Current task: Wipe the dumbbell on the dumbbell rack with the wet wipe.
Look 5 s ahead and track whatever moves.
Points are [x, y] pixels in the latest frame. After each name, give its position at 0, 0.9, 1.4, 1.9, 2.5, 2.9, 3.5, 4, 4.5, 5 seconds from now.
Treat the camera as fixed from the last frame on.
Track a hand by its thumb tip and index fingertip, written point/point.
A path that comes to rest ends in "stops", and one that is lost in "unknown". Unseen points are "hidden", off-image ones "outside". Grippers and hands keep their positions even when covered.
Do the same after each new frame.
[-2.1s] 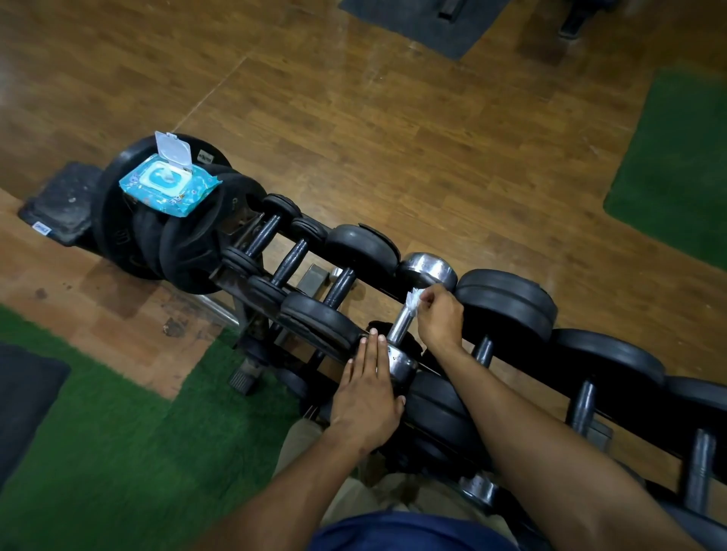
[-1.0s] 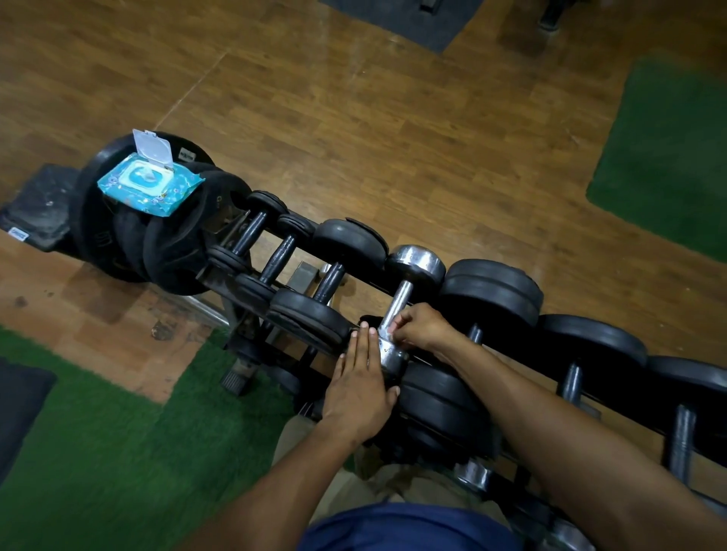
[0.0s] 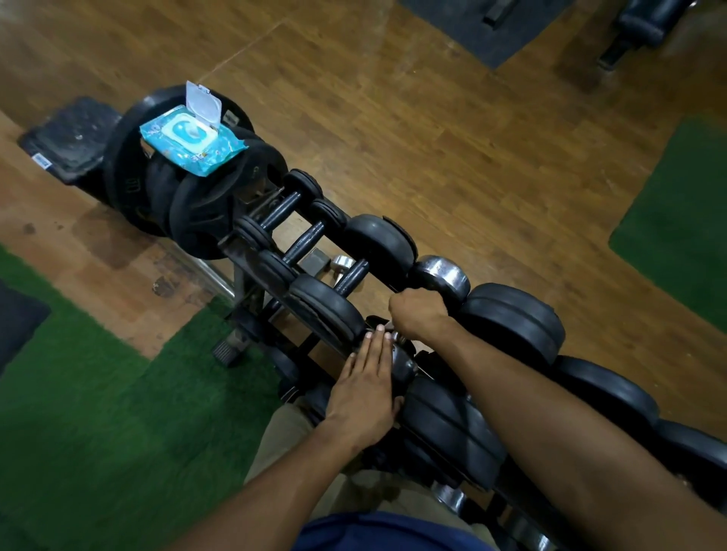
crumpled white wet wipe: hidden hidden [407, 345] [422, 327] [414, 339] [431, 306] [431, 327] [466, 392] [479, 361] [480, 367]
left hand: [401, 390]/[384, 331] [386, 391]/[384, 331] [389, 396]/[385, 331] [388, 397]/[386, 331] [388, 398]/[384, 331] [388, 398]/[385, 331] [411, 383]/[387, 328] [483, 453]/[460, 375] stops
right hand: [401, 312]/[402, 311] [393, 323]/[397, 321] [410, 344]/[410, 350] [416, 336]/[412, 321] [415, 348]/[407, 338] [431, 314]/[429, 302] [432, 330]/[432, 325] [468, 396]/[461, 392] [493, 365]/[484, 360] [489, 380]/[482, 363]

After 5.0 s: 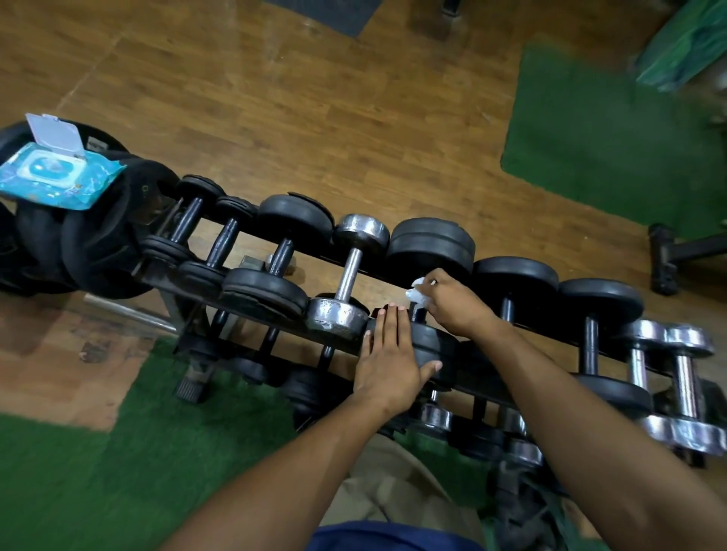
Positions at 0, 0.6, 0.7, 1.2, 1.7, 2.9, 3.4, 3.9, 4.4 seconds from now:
crumpled white wet wipe: [418, 294] [431, 293] [431, 283] [427, 313] [431, 314] [410, 319] [410, 319] [409, 319] [429, 324]
left hand: [438, 357]/[398, 304] [451, 355]/[394, 304] [453, 353]/[393, 303] stops
right hand: [428, 301]/[419, 291] [428, 296]/[442, 315] [431, 287]/[441, 306] [422, 322]/[432, 321] [429, 316]/[431, 319] [416, 322]/[412, 324] [408, 289]/[410, 292] [409, 319]/[409, 325] [435, 329]/[430, 328]

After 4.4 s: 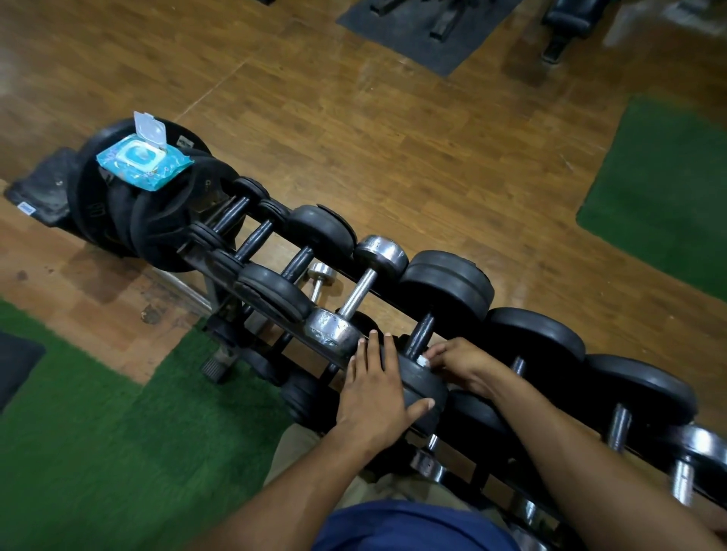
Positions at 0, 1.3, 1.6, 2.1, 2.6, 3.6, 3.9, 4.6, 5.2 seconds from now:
crumpled white wet wipe: [424, 361] [415, 320] [409, 328] [419, 357] [480, 368] [519, 408] [503, 394] [524, 365] [535, 369]
left hand: [433, 395]/[386, 328] [434, 396]/[386, 330] [434, 396]/[387, 330] [433, 398]/[386, 330] [433, 399]/[388, 332] [541, 436]/[480, 373] [549, 437]/[481, 372] stops
right hand: [430, 369]/[423, 366] [423, 320]/[424, 323] [417, 326]/[417, 327] [420, 361]/[417, 359] [487, 377]/[480, 367] [524, 419]/[509, 415] [513, 394]/[508, 390] [539, 374]/[527, 359] [544, 369]/[534, 363]

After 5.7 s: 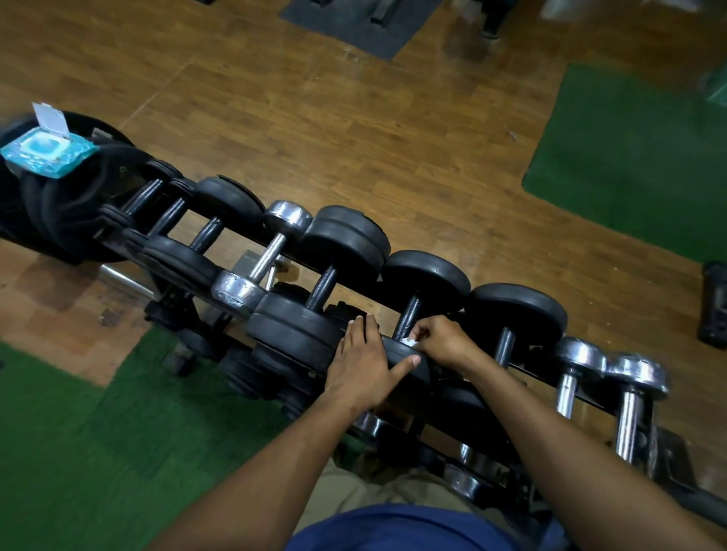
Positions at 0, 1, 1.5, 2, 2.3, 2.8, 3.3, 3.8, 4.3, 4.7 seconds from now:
crumpled white wet wipe: [409, 341] [419, 313] [424, 310] [408, 301] [425, 314] [416, 321] [407, 329] [397, 336] [415, 341] [413, 341]
right hand: [417, 347]/[413, 346] [418, 322]/[419, 316] [422, 313]/[423, 305] [421, 315]/[423, 307] [424, 316]/[419, 313] [397, 304]/[402, 303] [403, 307]/[406, 316] [398, 335]/[396, 341] [418, 354]/[410, 350] [416, 354]/[403, 346]

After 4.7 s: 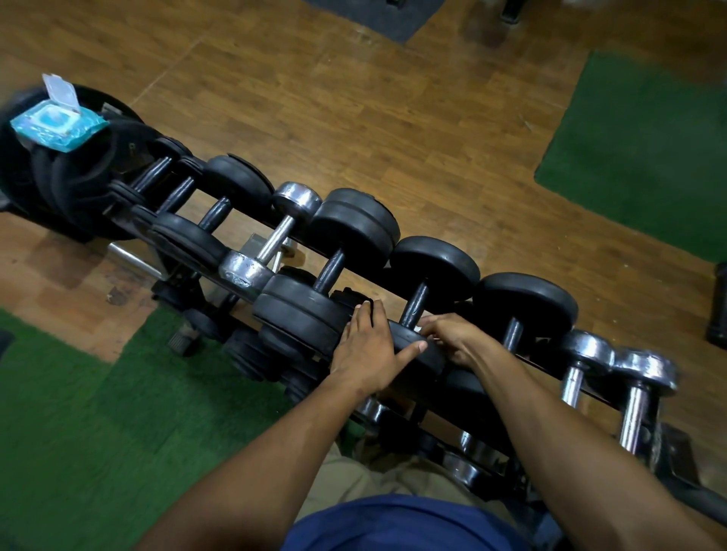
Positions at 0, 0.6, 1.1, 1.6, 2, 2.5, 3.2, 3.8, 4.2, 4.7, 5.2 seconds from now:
crumpled white wet wipe: [419, 328] [424, 304] [442, 326] [512, 350] [516, 360] [490, 362] [513, 331] [521, 351] [526, 330] [521, 335] [513, 379]
left hand: [424, 341]/[375, 295] [424, 342]/[375, 295] [421, 342]/[376, 296] [447, 376]/[419, 314] [493, 407]/[470, 345] [536, 402]/[474, 346] [540, 400]/[471, 343] [541, 401]/[472, 345] stops
right hand: [422, 341]/[409, 332] [425, 305]/[425, 302] [445, 327]/[439, 326] [516, 352]/[519, 340] [526, 359]/[511, 357] [501, 370]/[485, 360] [515, 334]/[506, 322] [525, 358]/[528, 367] [524, 335]/[523, 342] [518, 336]/[516, 341] [513, 390]/[502, 380]

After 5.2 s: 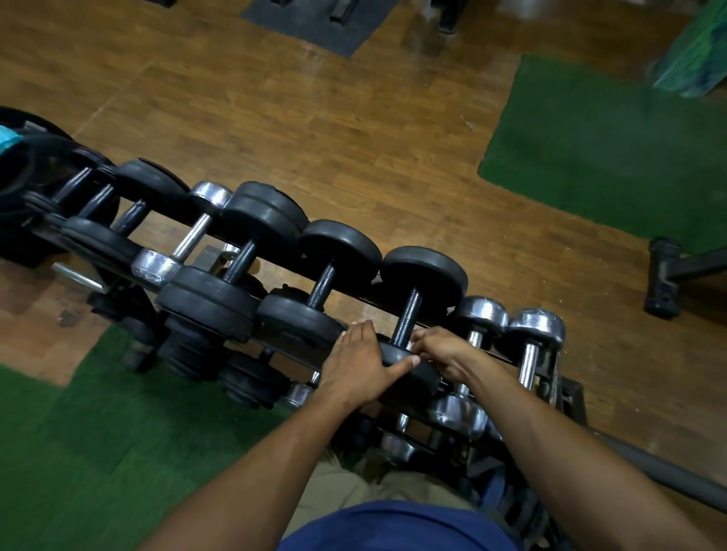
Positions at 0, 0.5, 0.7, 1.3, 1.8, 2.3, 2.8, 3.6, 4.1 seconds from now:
crumpled white wet wipe: [411, 345] [410, 345] [405, 342] [420, 323] [404, 295] hidden hidden [397, 339] [407, 342]
right hand: [411, 355]/[401, 347] [412, 353]/[415, 355] [405, 348]/[414, 352] [418, 335]/[406, 320] [411, 298]/[407, 291] [403, 302]/[401, 305] [393, 328]/[404, 331] [411, 348]/[404, 349] [414, 357]/[405, 351]

